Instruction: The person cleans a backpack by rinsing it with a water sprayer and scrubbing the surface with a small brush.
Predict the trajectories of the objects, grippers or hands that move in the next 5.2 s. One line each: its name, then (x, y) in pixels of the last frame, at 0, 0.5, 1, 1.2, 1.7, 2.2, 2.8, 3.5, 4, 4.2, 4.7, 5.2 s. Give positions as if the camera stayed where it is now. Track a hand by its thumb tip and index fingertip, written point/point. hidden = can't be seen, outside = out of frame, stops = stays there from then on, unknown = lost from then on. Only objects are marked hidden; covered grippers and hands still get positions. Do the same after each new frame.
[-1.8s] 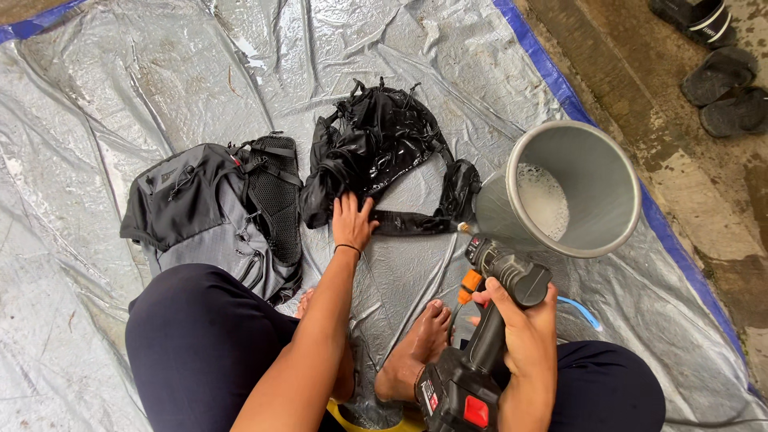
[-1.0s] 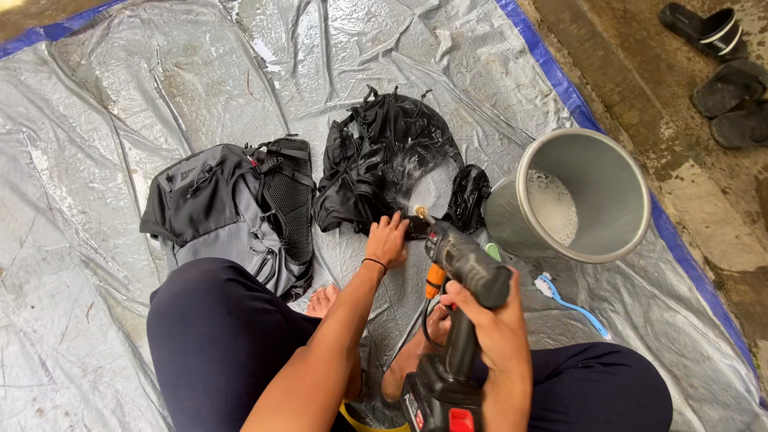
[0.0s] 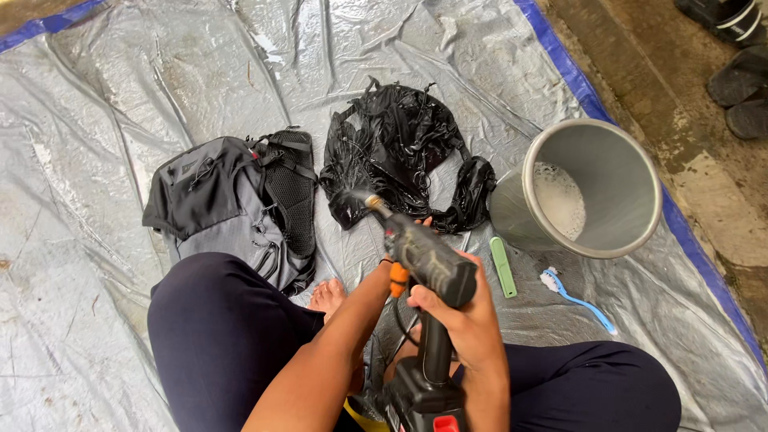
cordless water sprayer gun: (434, 298) (464, 294) (454, 296) (471, 295) (462, 298) (460, 290) (430, 306) (425, 306) (446, 298) (448, 295) (457, 290) (441, 284)
left hand: (412, 250)/(429, 218) (417, 235)/(398, 215) (393, 190)/(379, 205) (390, 173)/(390, 187) (387, 213)/(383, 214) (387, 218)/(387, 218) (385, 224)/(374, 216) (385, 226)/(372, 217) (378, 213)/(364, 218) (369, 218)/(369, 202) (382, 218)/(384, 205) (389, 218)/(389, 221)
right hand: (412, 302)/(440, 270) (439, 303)/(478, 265) (436, 305)/(474, 265) (446, 310)/(489, 264) (434, 316)/(483, 267) (435, 296)/(485, 262) (412, 309)/(441, 268) (406, 313)/(434, 267) (425, 307)/(454, 260) (427, 306)/(462, 257) (437, 300)/(474, 254) (423, 298)/(456, 250)

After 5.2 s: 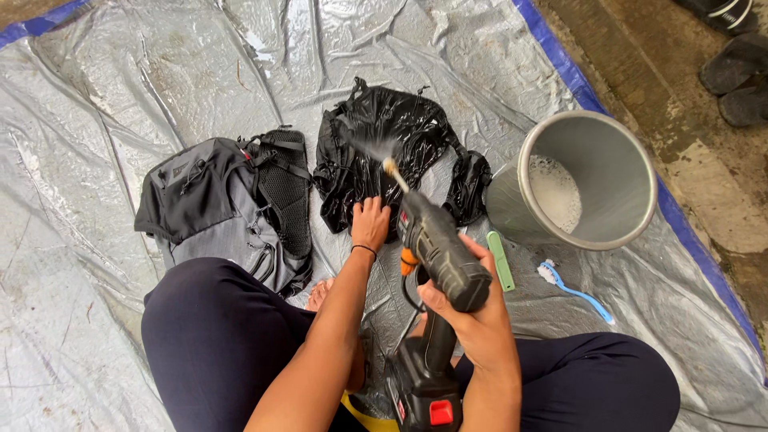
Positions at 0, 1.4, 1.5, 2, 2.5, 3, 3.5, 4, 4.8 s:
cordless water sprayer gun: (442, 282) (418, 287) (404, 287) (418, 269) (411, 277) (397, 266) (414, 260) (428, 268) (448, 267)
left hand: (386, 216)/(387, 219) (378, 164)/(379, 163) (383, 169)/(380, 169) (404, 177)/(400, 175) (408, 171)/(403, 168) (410, 177)/(406, 178) (422, 170)/(419, 171) (401, 170)/(396, 171) (407, 215)/(407, 210)
right hand: (425, 297)/(456, 248) (395, 304)/(433, 249) (381, 306)/(417, 251) (395, 281)/(434, 242) (388, 294)/(429, 244) (389, 272)/(420, 242) (398, 259)/(435, 245) (407, 275)/(445, 244) (426, 276)/(460, 250)

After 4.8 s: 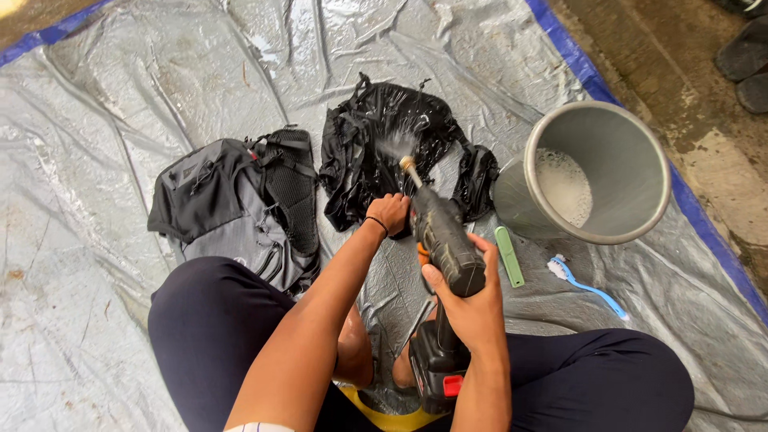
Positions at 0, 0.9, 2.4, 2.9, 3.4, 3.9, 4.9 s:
cordless water sprayer gun: (448, 268) (415, 262) (458, 263) (432, 278) (442, 274) (423, 281) (440, 260)
left hand: (410, 215)/(410, 209) (391, 226)/(400, 198) (382, 188)/(381, 181) (373, 181)/(375, 177) (369, 171)/(352, 159) (380, 170)/(376, 168) (447, 150)/(447, 146)
right hand: (425, 277)/(459, 250) (392, 268)/(436, 232) (439, 256)/(476, 241) (403, 289)/(442, 250) (421, 287)/(459, 248) (402, 299)/(431, 250) (425, 268)/(465, 238)

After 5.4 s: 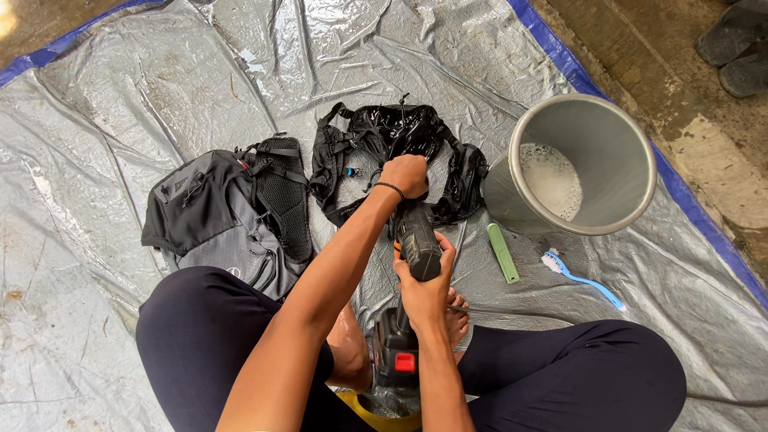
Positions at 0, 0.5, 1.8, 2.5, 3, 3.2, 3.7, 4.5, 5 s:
cordless water sprayer gun: (414, 263) (419, 253) (421, 258) (411, 256) (432, 253) (441, 249) (426, 250) (422, 248) (433, 260)
left hand: (430, 189)/(424, 183) (451, 177)/(447, 176) (444, 184)/(442, 170) (434, 174)/(427, 170) (436, 152)/(433, 153) (436, 155)/(434, 156) (454, 171)/(446, 176) (428, 175)/(420, 174) (430, 173)/(431, 158)
right hand: (399, 266)/(435, 239) (407, 252)/(406, 257) (398, 263)/(405, 264) (393, 260)/(397, 277) (409, 260)/(417, 271) (414, 257)/(425, 267) (405, 258)/(411, 263) (400, 256)/(409, 262) (411, 274)/(417, 279)

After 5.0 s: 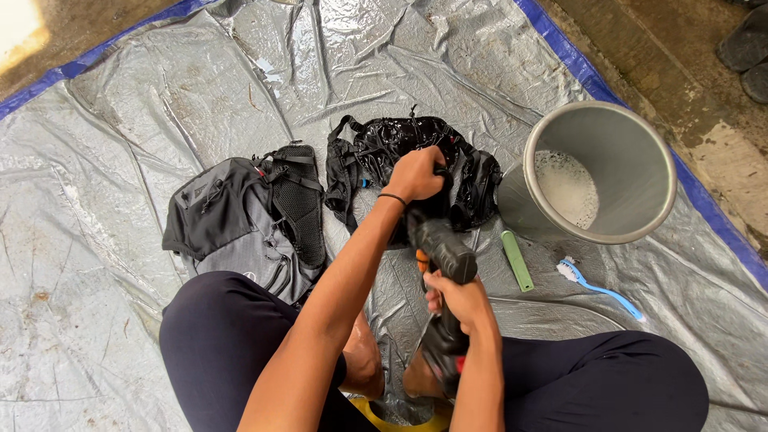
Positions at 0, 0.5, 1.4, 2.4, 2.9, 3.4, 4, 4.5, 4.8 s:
cordless water sprayer gun: (445, 268) (450, 279) (478, 280) (449, 304) (460, 297) (447, 287) (448, 285) (424, 276) (420, 272)
left hand: (443, 181)/(444, 166) (348, 206)/(326, 209) (403, 146)/(386, 138) (376, 197)/(359, 205) (364, 204)/(362, 204) (386, 226)/(372, 221) (387, 226)/(372, 221) (390, 225)/(379, 218) (390, 225)/(379, 218)
right hand: (423, 282)/(430, 287) (441, 310)/(453, 319) (466, 310)/(494, 298) (452, 343)/(453, 345) (456, 333)/(464, 328) (445, 323)/(460, 318) (443, 320)/(458, 321) (427, 310)/(434, 304) (421, 303)/(428, 299)

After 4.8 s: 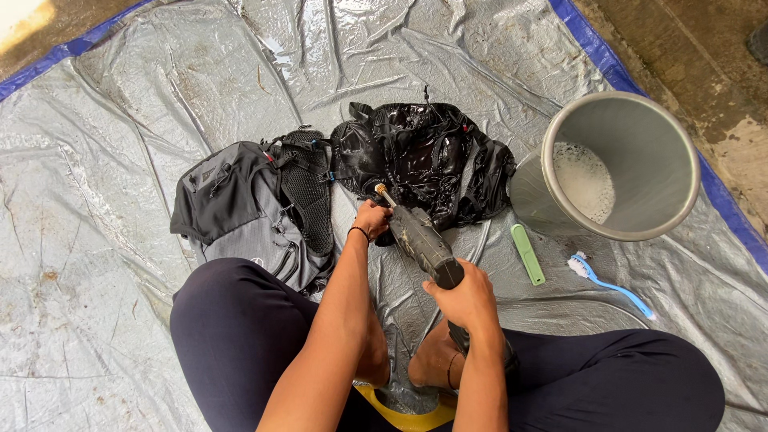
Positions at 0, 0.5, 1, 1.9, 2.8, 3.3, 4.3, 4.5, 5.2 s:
black backpack: (422, 162) (421, 162) (421, 161) (422, 160) (413, 177) (416, 216) (419, 117) (418, 80) (402, 130)
cordless water sprayer gun: (432, 259) (446, 253) (464, 279) (490, 276) (508, 265) (487, 265) (521, 261) (528, 259) (490, 254)
left hand: (401, 211)/(389, 204) (398, 209)/(387, 203) (389, 208)/(385, 205) (350, 180)/(322, 182) (422, 247)/(417, 249) (414, 193)/(403, 180) (453, 47)/(486, 8) (475, 22)/(472, 26) (433, 184)/(412, 172)
right hand: (433, 290)/(440, 286) (442, 289)/(448, 288) (462, 312)/(483, 318) (478, 307)/(498, 316) (487, 277)/(491, 288) (468, 288)/(476, 301) (501, 284)/(502, 286) (507, 283)/(510, 288) (473, 274)/(479, 280)

